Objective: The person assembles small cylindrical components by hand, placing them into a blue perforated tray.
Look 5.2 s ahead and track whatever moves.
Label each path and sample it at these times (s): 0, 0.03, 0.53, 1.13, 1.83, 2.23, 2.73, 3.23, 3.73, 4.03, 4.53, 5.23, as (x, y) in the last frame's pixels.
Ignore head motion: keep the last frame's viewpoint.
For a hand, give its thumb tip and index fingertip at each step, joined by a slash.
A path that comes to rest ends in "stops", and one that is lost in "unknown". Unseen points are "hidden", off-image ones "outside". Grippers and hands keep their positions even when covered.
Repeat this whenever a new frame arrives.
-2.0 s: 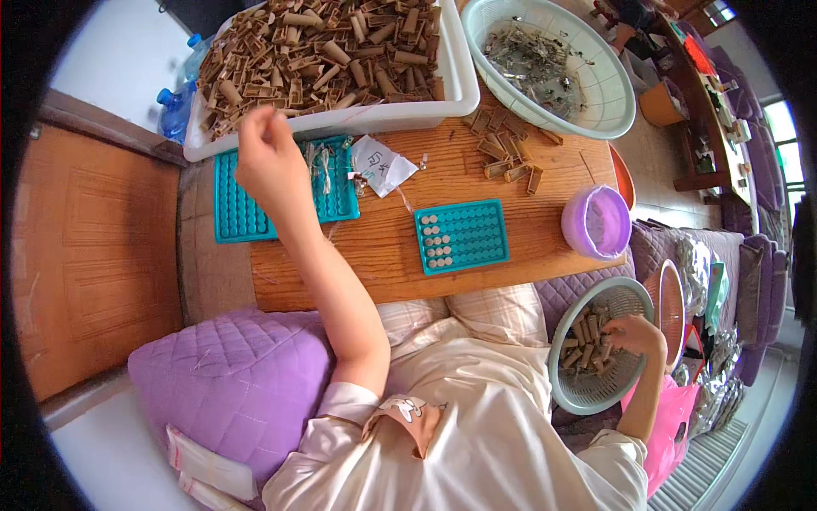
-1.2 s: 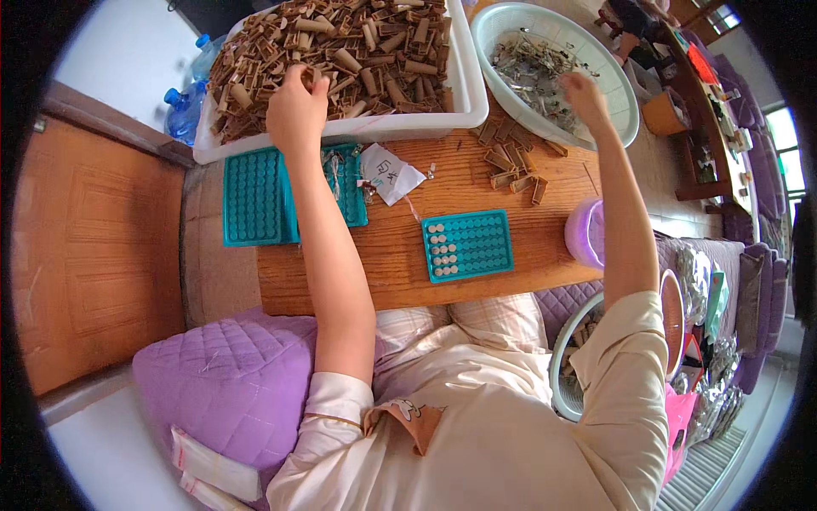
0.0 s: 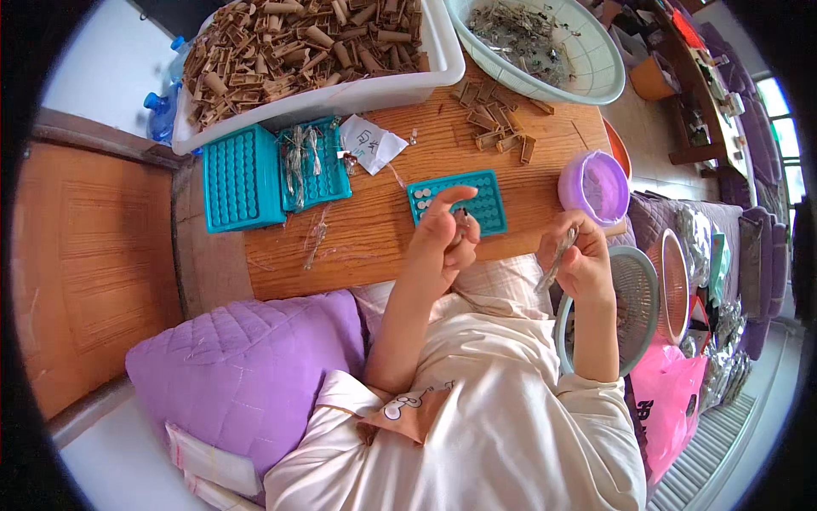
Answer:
open brown plastic half-shell: (454, 236) (453, 236) hidden hidden (457, 268) (453, 272) (446, 272) (426, 284) (417, 281) (419, 279) (423, 243) (444, 248)
small circuit board with silver wire bundle: (557, 259) (554, 262) (512, 272) (492, 230) (491, 265) (484, 279) (480, 273) (464, 271) (463, 272) (474, 270) (494, 249) (453, 255)
left hand: (443, 215)/(470, 198) (439, 216)/(466, 197) (426, 206)/(440, 189) (458, 265)/(462, 245) (486, 283)/(487, 268) (486, 284)/(487, 270) (481, 282)/(479, 263) (475, 288)/(462, 265) (463, 291)/(451, 261) (463, 289)/(452, 258) (440, 257)/(434, 216) (451, 270)/(448, 221)
right hand: (576, 255)/(553, 228) (574, 258)/(551, 232) (554, 271)/(540, 258) (519, 232)/(521, 225) (539, 232)/(535, 229) (513, 245)/(516, 237) (492, 274)/(495, 241) (472, 276)/(479, 263) (464, 279)/(468, 255) (466, 282)/(478, 258) (489, 259)/(503, 248) (469, 263)/(473, 259)

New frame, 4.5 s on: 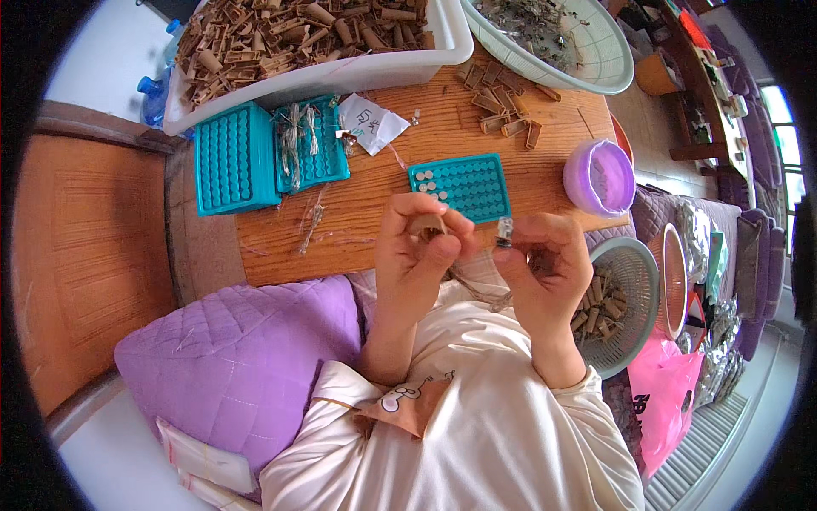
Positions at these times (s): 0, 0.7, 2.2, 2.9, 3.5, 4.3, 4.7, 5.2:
open brown plastic half-shell: (428, 226) (451, 231) (422, 205) (421, 217) (388, 208) (400, 214) (421, 219) (404, 218)
small circuit board with silver wire bundle: (504, 234) (461, 239) (476, 222) (433, 224) (390, 216) (399, 208) (419, 217) (403, 210)
left hand: (447, 241)/(440, 197) (459, 255)/(456, 203) (395, 202)/(404, 174) (421, 221)/(416, 196) (386, 202)/(386, 179) (400, 208)/(410, 193) (420, 221)/(428, 202) (404, 212)/(416, 198)
right hand: (498, 245)/(514, 233) (478, 248)/(483, 244) (457, 236)/(469, 199) (448, 219)/(438, 184) (454, 192)/(453, 186) (453, 207)/(452, 195) (436, 220)/(440, 211) (454, 221)/(454, 203)

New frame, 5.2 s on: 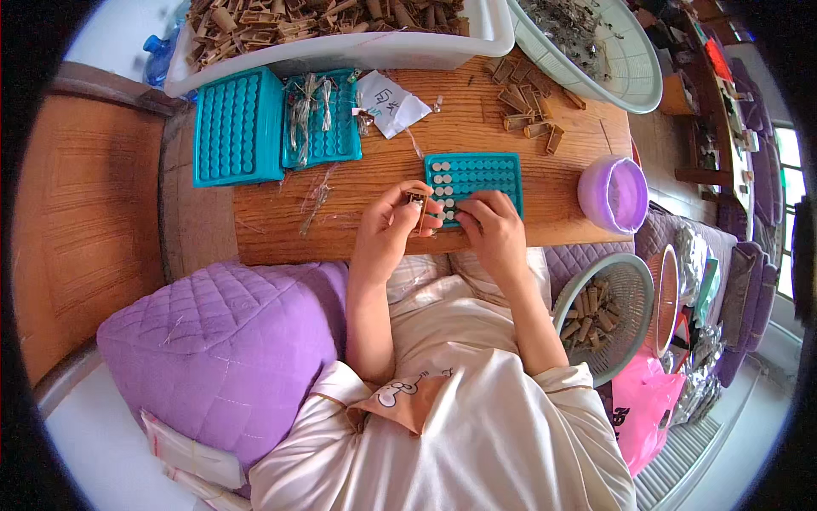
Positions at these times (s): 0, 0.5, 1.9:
open brown plastic half-shell: (415, 211) (453, 222) (477, 238)
small circuit board with silver wire bundle: (415, 202) (453, 219) (477, 238)
left hand: (416, 204)/(429, 191) (458, 230)/(467, 208) (480, 255)/(485, 223)
right hand: (464, 218)/(467, 199) (474, 220)/(476, 213) (492, 249)/(497, 232)

